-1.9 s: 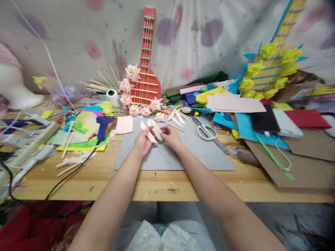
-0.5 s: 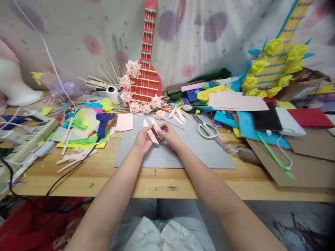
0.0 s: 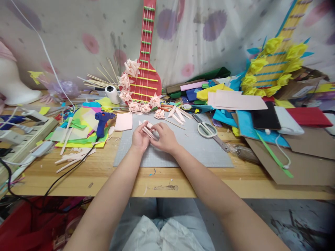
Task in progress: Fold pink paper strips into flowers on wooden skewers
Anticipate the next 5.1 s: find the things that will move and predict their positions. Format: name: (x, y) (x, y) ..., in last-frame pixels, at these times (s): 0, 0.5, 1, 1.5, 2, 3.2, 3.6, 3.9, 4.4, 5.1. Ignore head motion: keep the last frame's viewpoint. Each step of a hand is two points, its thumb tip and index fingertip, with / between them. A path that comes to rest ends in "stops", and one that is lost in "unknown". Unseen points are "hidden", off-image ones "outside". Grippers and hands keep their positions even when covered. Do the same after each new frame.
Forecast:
folded pink paper strips: (148, 130) (148, 127) (153, 126) (154, 126) (154, 128) (153, 131) stops
left hand: (146, 124)/(148, 122) (146, 123)/(148, 122) (150, 127)/(139, 119) (153, 127)/(147, 122) (155, 129)/(150, 126) (150, 122)/(153, 120) (149, 123)/(151, 122) (149, 122)/(150, 124) (145, 122)/(148, 124) (151, 124)/(155, 125)
right hand: (151, 138)/(150, 131) (153, 136)/(152, 134) (160, 128)/(163, 127) (159, 129)/(160, 130) (158, 132)/(159, 133) (155, 133)/(154, 134) (155, 132)/(155, 133) (154, 133)/(153, 135) (154, 133)/(153, 135) (155, 131)/(155, 134)

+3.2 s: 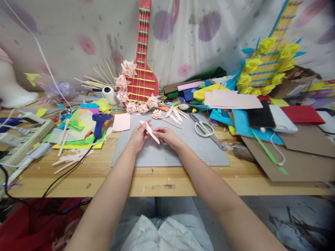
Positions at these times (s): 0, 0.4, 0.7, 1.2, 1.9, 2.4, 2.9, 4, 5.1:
left hand: (147, 123)/(151, 120) (146, 123)/(148, 122) (146, 123)/(147, 124) (142, 122)/(145, 125) (148, 125)/(153, 125) (146, 123)/(149, 126) (147, 124)/(151, 127) (154, 126)/(155, 124) (146, 122)/(151, 127)
right hand: (152, 133)/(151, 134) (152, 132)/(152, 133) (151, 133)/(151, 135) (151, 133)/(151, 135) (153, 131)/(152, 134) (153, 131)/(153, 135) (153, 131)/(153, 136) (156, 127)/(155, 131) (151, 132)/(152, 137)

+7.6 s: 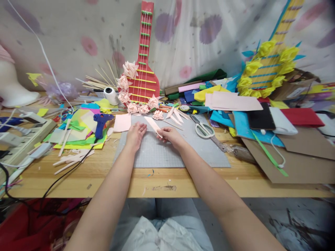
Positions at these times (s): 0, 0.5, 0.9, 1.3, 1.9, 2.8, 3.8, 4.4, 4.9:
folded pink paper strips: (154, 125) (141, 127) (146, 119) (146, 121) (146, 119) (142, 124) stops
folded pink paper strips: (171, 113) (171, 113) (171, 113) (171, 113) (171, 113) (182, 116) (155, 127) stops
left hand: (138, 122)/(140, 123) (146, 127)/(144, 124) (146, 126)/(145, 113) (145, 126)/(142, 115) (146, 123)/(147, 119) (173, 109)/(176, 108) (155, 130)/(157, 124) (153, 124)/(154, 123) (154, 124)/(155, 123)
right hand: (156, 131)/(157, 135) (161, 127)/(160, 129) (186, 116)/(185, 111) (186, 114)/(184, 112) (186, 121)/(184, 116) (188, 120)/(191, 117) (159, 127)/(160, 125) (154, 131)/(156, 131) (155, 129)/(155, 132)

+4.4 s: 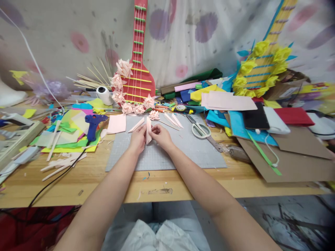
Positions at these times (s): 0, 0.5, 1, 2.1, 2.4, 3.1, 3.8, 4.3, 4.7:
folded pink paper strips: (149, 130) (148, 130) (147, 129) (156, 129) (155, 128) (159, 128) (157, 130) (146, 128) (144, 127)
left hand: (148, 125)/(150, 124) (149, 125)/(150, 124) (149, 126)/(149, 123) (157, 134)/(154, 137) (155, 132)/(154, 131) (155, 132)/(152, 135) (154, 132)/(153, 129) (142, 132)/(140, 130) (141, 130)/(140, 125)
right hand: (150, 132)/(151, 132) (151, 131)/(151, 133) (154, 126)/(155, 127) (160, 124)/(162, 127) (158, 125)/(159, 126) (163, 121)/(167, 126) (159, 124)/(161, 128) (173, 123)/(176, 116) (182, 123)/(180, 117)

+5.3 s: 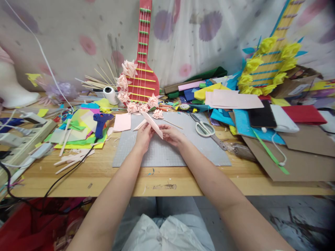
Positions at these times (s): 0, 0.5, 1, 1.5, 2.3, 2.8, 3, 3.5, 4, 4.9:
left hand: (152, 124)/(153, 122) (153, 126)/(155, 125) (151, 126)/(153, 124) (152, 126)/(153, 123) (155, 125)/(161, 127) (154, 125)/(158, 123) (154, 124)/(158, 122) (156, 127)/(157, 122) (155, 125)/(157, 123) (153, 123)/(156, 127)
right hand: (158, 132)/(158, 127) (158, 131)/(160, 132) (159, 139)/(160, 139) (157, 135)/(159, 135) (157, 135)/(160, 132) (158, 134)/(162, 132) (158, 135)/(161, 133) (158, 132)/(161, 131) (157, 133)/(161, 132) (154, 133)/(155, 134)

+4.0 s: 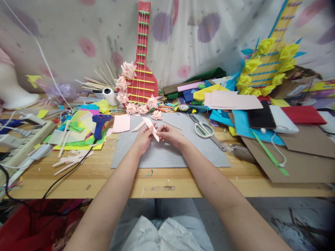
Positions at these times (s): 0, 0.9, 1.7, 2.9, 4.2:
folded pink paper strips: (152, 129) (147, 128) (148, 127) (148, 135) (149, 127)
left hand: (153, 126)/(156, 124) (152, 125)/(154, 128) (153, 125)/(156, 129) (141, 123)/(147, 123) (152, 125)/(156, 129)
right hand: (156, 134)/(159, 133) (153, 134)/(154, 136) (153, 132)/(157, 137) (152, 137)/(156, 141) (154, 132)/(157, 136)

